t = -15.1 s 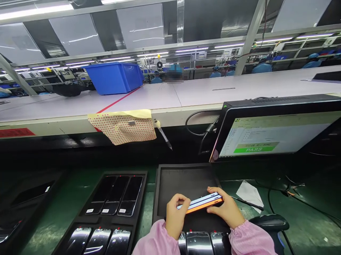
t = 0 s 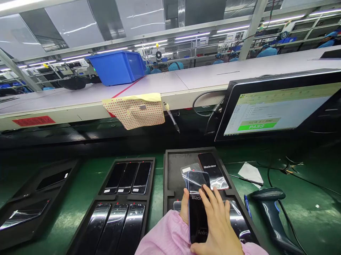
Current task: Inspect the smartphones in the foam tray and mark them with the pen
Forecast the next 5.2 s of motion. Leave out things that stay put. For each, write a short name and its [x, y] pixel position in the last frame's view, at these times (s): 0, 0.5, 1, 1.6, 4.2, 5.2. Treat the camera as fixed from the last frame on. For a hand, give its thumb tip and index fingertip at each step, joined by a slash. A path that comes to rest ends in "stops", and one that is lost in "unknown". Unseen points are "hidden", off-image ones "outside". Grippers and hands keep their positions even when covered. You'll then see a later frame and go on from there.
blue-edged smartphone: [200, 207] [201, 209] [203, 212] [202, 208] [194, 168] [194, 168]
blue-edged smartphone: hidden [186, 185] [189, 187] [188, 185] [193, 194] [194, 196]
clear screen protector film: [196, 186] [199, 185] [202, 186] [210, 211] [195, 207] [193, 203]
right hand: [203, 237]/[199, 191] [214, 239]/[204, 192] [192, 205]/[211, 181] [239, 199]/[242, 180] [206, 211]/[207, 212] [199, 212]/[203, 183]

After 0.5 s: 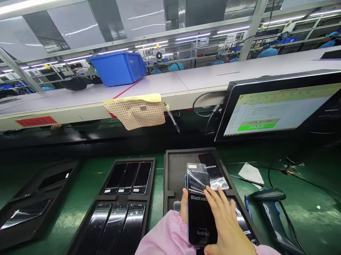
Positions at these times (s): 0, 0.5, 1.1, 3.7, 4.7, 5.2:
blue-edged smartphone: [201, 209] [202, 212] [202, 208] [194, 168] stops
blue-edged smartphone: [186, 186] [189, 187] [188, 186] [193, 194] [194, 196] [197, 203]
clear screen protector film: [199, 186] [202, 187] [210, 211] [195, 207] [193, 203] [196, 200]
left hand: [185, 188]/[207, 188] [189, 188]/[210, 187] [186, 187]/[218, 201] unknown
right hand: [214, 239]/[204, 193] [192, 205]/[211, 181] [239, 200]/[242, 180] [206, 211]/[207, 213] [199, 212]/[203, 183] [207, 222]/[206, 207]

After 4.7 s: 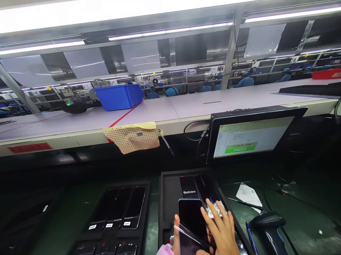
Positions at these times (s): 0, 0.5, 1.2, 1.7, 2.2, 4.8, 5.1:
blue-edged smartphone: [192, 227] [195, 237] [194, 231] [194, 229] [200, 230] [176, 201] [174, 196]
blue pen: [251, 239] [251, 239] [251, 239] [251, 239] [251, 239] hidden [191, 196]
clear screen protector film: [192, 237] [194, 232] [194, 250] [185, 232] [190, 222] [176, 204] [174, 198]
right hand: [199, 249]/[201, 211] outside/[206, 241] [213, 254]/[206, 245] outside [198, 236]/[192, 219] unknown

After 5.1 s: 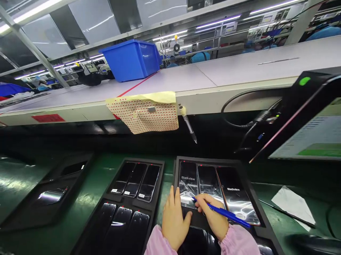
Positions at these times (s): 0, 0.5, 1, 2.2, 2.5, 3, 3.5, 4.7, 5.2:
blue pen: [222, 212] [214, 206] [250, 222] [288, 228] [278, 225] [276, 226] [211, 207] hidden outside
left hand: [187, 211]/[178, 189] [184, 209]/[180, 191] [183, 207]/[180, 191] [183, 206]/[179, 190] [183, 205]/[180, 190] [183, 205]/[180, 190] [182, 210]/[180, 192] [175, 239]/[169, 216] [175, 237]/[172, 217]
right hand: [199, 196]/[196, 202] [194, 197]/[200, 211] [221, 205]/[229, 219] [252, 207]/[267, 226] [248, 208]/[264, 225] [240, 202]/[243, 218] [195, 196]/[200, 207] unknown

